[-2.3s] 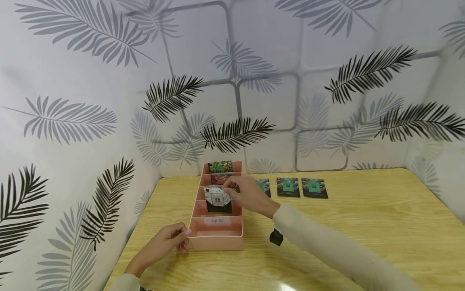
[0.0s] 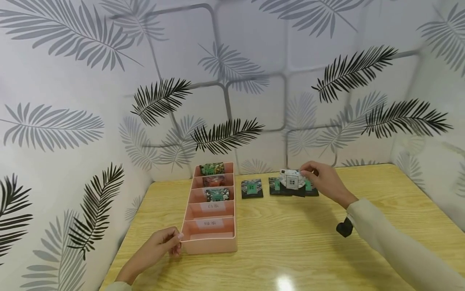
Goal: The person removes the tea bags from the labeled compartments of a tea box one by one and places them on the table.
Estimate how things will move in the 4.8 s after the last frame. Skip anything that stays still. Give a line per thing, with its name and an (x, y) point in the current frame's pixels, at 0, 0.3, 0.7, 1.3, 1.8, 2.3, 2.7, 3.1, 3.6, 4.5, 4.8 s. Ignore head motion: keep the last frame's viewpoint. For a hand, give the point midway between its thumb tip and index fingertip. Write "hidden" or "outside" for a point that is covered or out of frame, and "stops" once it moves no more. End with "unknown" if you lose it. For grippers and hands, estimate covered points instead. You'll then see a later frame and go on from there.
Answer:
white tea bag: (292, 183) (308, 182) (322, 181) (332, 185) (329, 183) stops
right hand: (296, 170) (310, 168) (324, 168) (332, 171) (330, 172) (330, 171) (327, 167) (314, 165) (295, 161) (254, 168) (242, 173)

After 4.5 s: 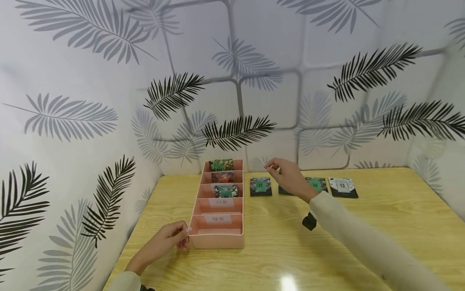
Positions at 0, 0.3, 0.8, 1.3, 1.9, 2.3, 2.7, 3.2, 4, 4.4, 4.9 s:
teal floral tea bag: (226, 192) (226, 192) (226, 192) (224, 192) (222, 191) (217, 192) (219, 190) (225, 184) (243, 181) (252, 185) (260, 192)
right hand: (264, 167) (251, 171) (235, 182) (232, 186) (231, 184) (225, 186) (226, 180) (233, 171) (251, 169) (260, 172) (268, 179)

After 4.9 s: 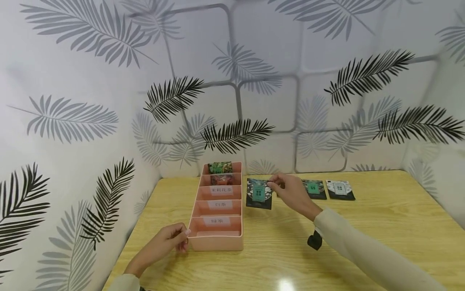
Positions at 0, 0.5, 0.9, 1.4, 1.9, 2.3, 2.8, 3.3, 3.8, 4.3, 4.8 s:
teal floral tea bag: (259, 194) (262, 207) (262, 210) (260, 213) stops
right hand: (266, 181) (267, 192) (268, 195) (265, 198) (267, 199) (267, 198) (265, 188) (252, 180) (238, 177) (231, 174) (230, 175)

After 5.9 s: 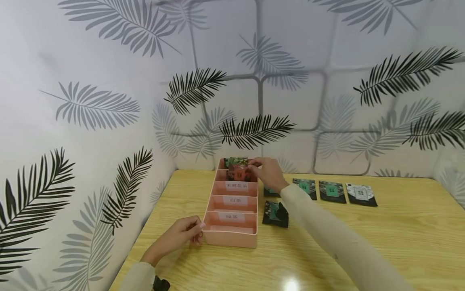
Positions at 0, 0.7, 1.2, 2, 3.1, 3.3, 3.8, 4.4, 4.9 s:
red tea bag: (239, 173) (250, 168) (259, 170) (281, 182) (306, 201) (309, 206) (317, 215) (323, 220) (323, 220)
right hand: (248, 164) (257, 157) (267, 159) (284, 171) (302, 188) (304, 192) (309, 198) (313, 202) (313, 202)

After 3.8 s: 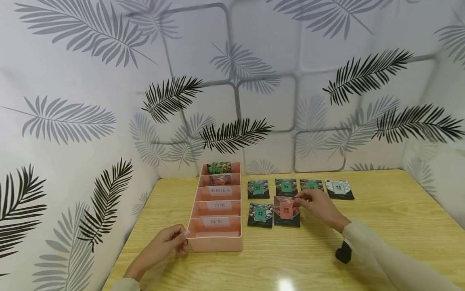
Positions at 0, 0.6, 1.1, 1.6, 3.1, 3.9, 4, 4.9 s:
right hand: (291, 196) (295, 200) (295, 199) (293, 191) (238, 178) (229, 176) (229, 176) (221, 176)

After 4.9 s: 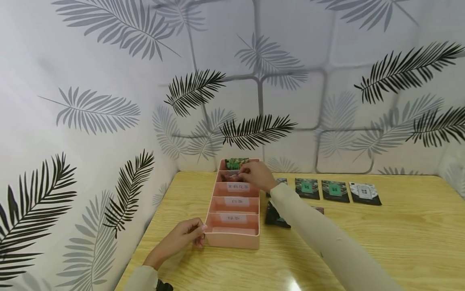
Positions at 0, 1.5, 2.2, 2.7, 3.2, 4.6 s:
red tea bag: (232, 176) (264, 172) (285, 179) (298, 187) (314, 194) (346, 220)
right hand: (239, 173) (272, 160) (292, 167) (305, 174) (319, 179) (345, 203)

